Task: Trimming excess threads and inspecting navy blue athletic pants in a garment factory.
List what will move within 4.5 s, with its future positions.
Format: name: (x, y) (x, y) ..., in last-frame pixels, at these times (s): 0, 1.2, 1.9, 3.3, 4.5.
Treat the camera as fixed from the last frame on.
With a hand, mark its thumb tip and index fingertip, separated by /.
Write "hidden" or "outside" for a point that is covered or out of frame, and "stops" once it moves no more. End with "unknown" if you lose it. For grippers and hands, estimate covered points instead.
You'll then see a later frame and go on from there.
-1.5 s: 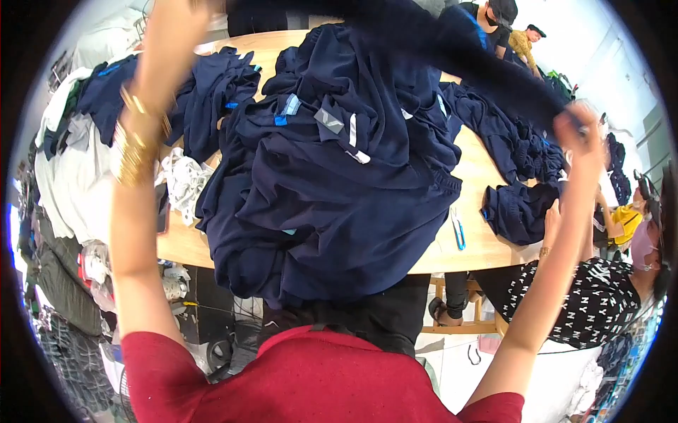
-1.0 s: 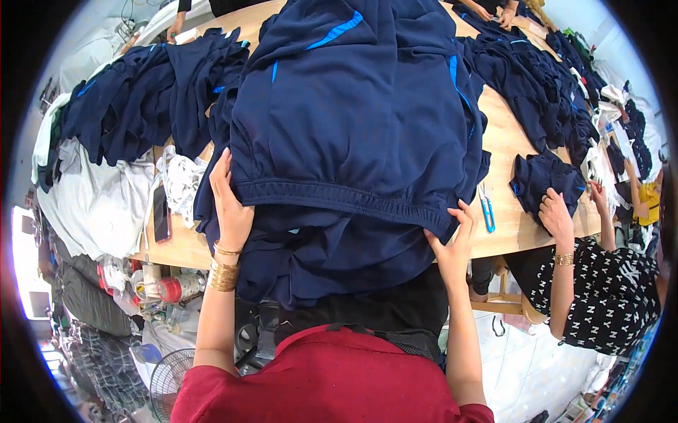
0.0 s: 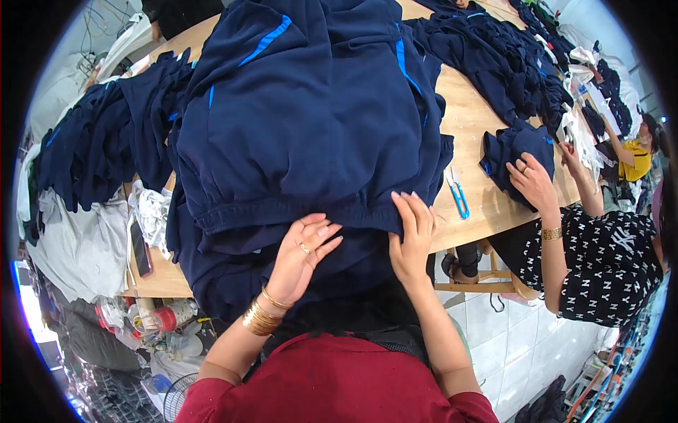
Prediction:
navy athletic pants with blue stripes: (312, 122) (283, 170) (272, 199) outside (272, 168)
left hand: (323, 232)/(326, 211) (147, 234)/(155, 218) (189, 291)/(183, 256) unknown
right hand: (395, 231)/(396, 195) (386, 199)/(385, 206) (435, 243)/(439, 243) unknown

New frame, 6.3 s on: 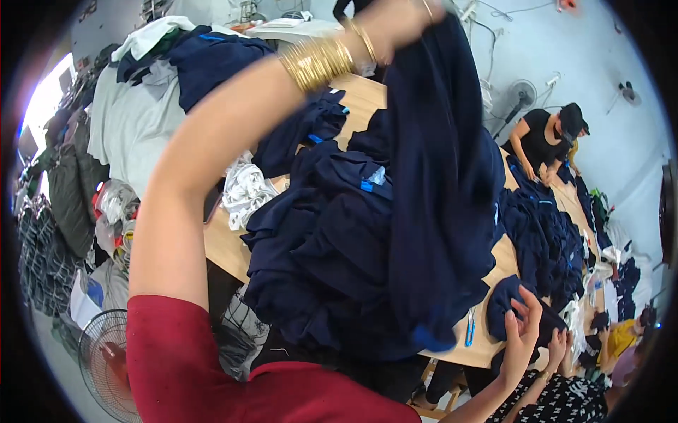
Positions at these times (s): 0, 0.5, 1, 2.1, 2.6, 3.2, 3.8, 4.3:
navy athletic pants with blue stripes: (440, 180) (203, 74) (242, 91) stops
navy athletic pants with blue stripes: (344, 264) (344, 264) (344, 264) (444, 295) (545, 301) (391, 251) (398, 249) (394, 260)
blue-handled thread snips: (469, 329) (469, 329) (469, 329) (483, 314) (632, 256) (493, 204) (453, 287) (440, 276)
left hand: outside/(421, 9) (196, 74)/(190, 75) (254, 151)/(243, 134) (483, 250)/(479, 241) (477, 308)/(490, 277) (306, 278)/(296, 264) (349, 228)/(340, 218) (337, 218)/(325, 211)
right hand: (508, 315)/(522, 291) (484, 319)/(491, 301) (466, 346)/(484, 337) (477, 303)/(477, 310) (626, 235)/(626, 230) (493, 187)/(487, 179) (431, 281)/(434, 274) (418, 271)/(418, 270)

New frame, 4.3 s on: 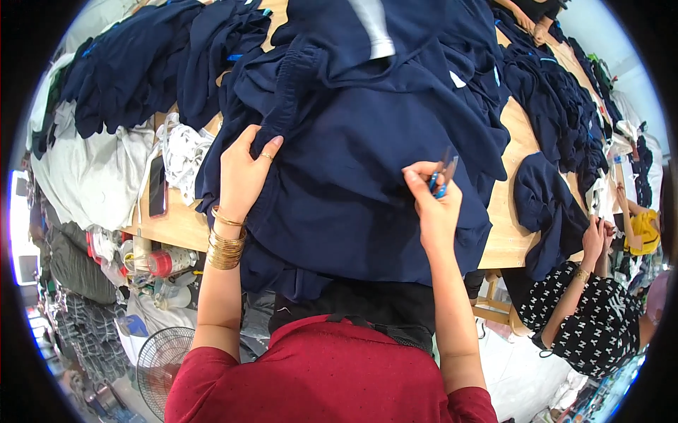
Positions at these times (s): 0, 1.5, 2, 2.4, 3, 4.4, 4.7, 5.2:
navy athletic pants with blue stripes: (366, 174) (368, 177) (388, 177) (404, 182) (407, 181) (413, 178) (406, 172) (406, 177)
blue-handled thread snips: (442, 178) (509, 170) (510, 205) (443, 250) (428, 246) (442, 252) (416, 267) (431, 285)
left hand: (279, 139)/(263, 135) (282, 154)/(264, 129) (332, 192)/(344, 181) (371, 224)/(380, 215) (373, 217)/(380, 205) (380, 228)/(383, 217) (368, 181)/(375, 177) (370, 179)/(377, 170)
right hand: (411, 173)/(411, 172) (479, 160)/(479, 166) (496, 188)/(497, 184) (412, 247)/(435, 216) (409, 243)/(424, 230) (398, 244)/(414, 220) (385, 260)/(398, 254) (402, 277)/(410, 273)

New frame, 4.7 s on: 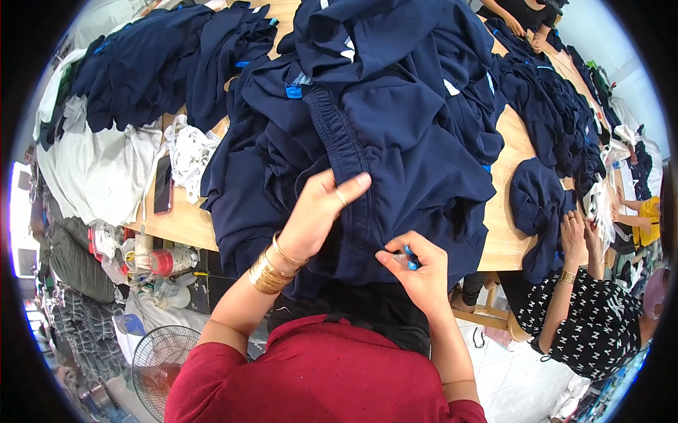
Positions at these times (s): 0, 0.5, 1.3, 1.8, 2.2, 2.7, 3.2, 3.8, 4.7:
navy athletic pants with blue stripes: (403, 174) (403, 180) (429, 213) (433, 227) (430, 227) (438, 225) (443, 224) (437, 229) (431, 231)
blue-handled thread snips: (409, 257) (425, 276) (466, 273) (436, 308) (438, 302) (470, 278) (473, 277) (456, 293) (479, 301)
left hand: (365, 179)/(372, 176) (367, 176)/(374, 168) (336, 166)/(362, 185) (408, 173)/(421, 173) (425, 200)/(434, 183) (436, 231)/(433, 193) (439, 259)/(438, 205) (429, 228)/(429, 201) (434, 254)/(427, 203)
right hand: (381, 256)/(394, 251) (399, 274)/(407, 271) (438, 269)/(446, 265) (409, 304)/(418, 296) (414, 298)/(422, 295) (442, 266)/(446, 267) (448, 268)/(449, 272) (433, 285)/(437, 288) (452, 281)/(467, 272)

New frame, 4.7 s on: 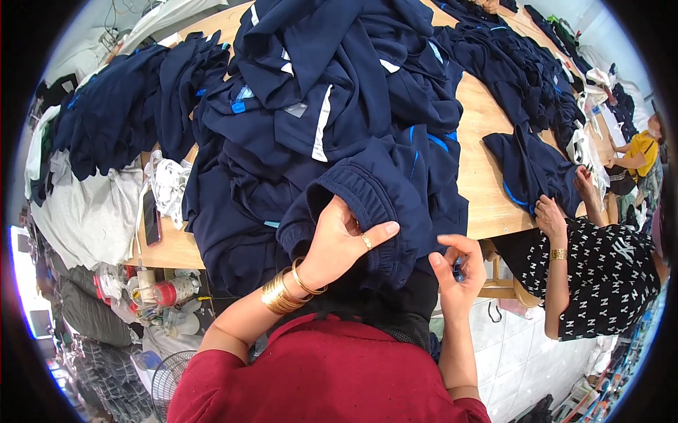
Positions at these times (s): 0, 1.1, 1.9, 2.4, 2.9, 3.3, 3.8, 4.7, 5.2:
navy athletic pants with blue stripes: (387, 206) (382, 204) (381, 219) (385, 218) (384, 218) (384, 217) (383, 214) (377, 208) (374, 210)
blue-handled thread snips: (459, 270) (449, 288) (444, 243) (430, 242) (424, 253) (421, 250) (417, 249) (487, 288) (472, 288)
left hand: (394, 229)/(378, 180) (299, 157)/(331, 147) (380, 229)/(370, 215) (383, 230)/(382, 206) unknown
right hand: (426, 255)/(438, 241) (432, 279)/(434, 272) (414, 238)/(418, 224) (401, 234)/(410, 226) (408, 258)/(429, 244) (412, 255)/(431, 246) (410, 254)/(430, 246) (437, 286)/(452, 280) (435, 290)/(446, 283)

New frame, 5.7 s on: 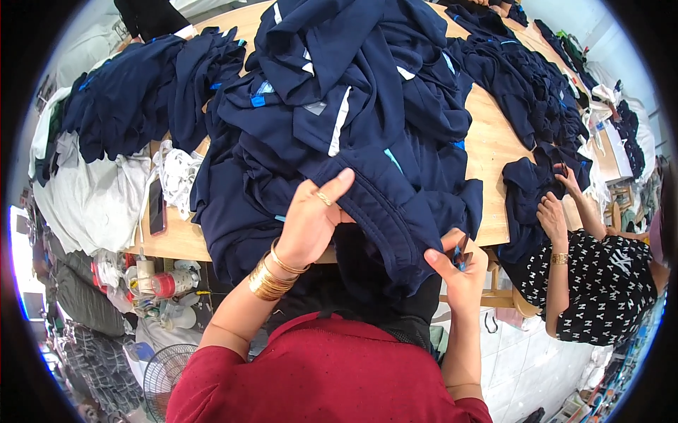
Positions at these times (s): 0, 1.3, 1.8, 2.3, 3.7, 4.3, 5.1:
navy athletic pants with blue stripes: (394, 217) (246, 201) (335, 162) (320, 161) (349, 185) (350, 188) (392, 197)
blue-handled thread snips: (461, 256) (498, 217) (441, 200) (328, 146) (498, 198) (489, 201) (494, 177)
left hand: (347, 171)/(368, 167) (93, 185)/(88, 161) (243, 110)/(248, 99) (252, 158)/(247, 151) (202, 164)/(215, 143) (205, 163)/(219, 145) (392, 243)/(398, 214)
right hand: (423, 252)/(441, 258) (453, 230)/(462, 214) (427, 187)/(421, 178) (306, 155)/(313, 151) (486, 199)/(479, 201) (470, 200)/(467, 200) (451, 183)/(457, 171)

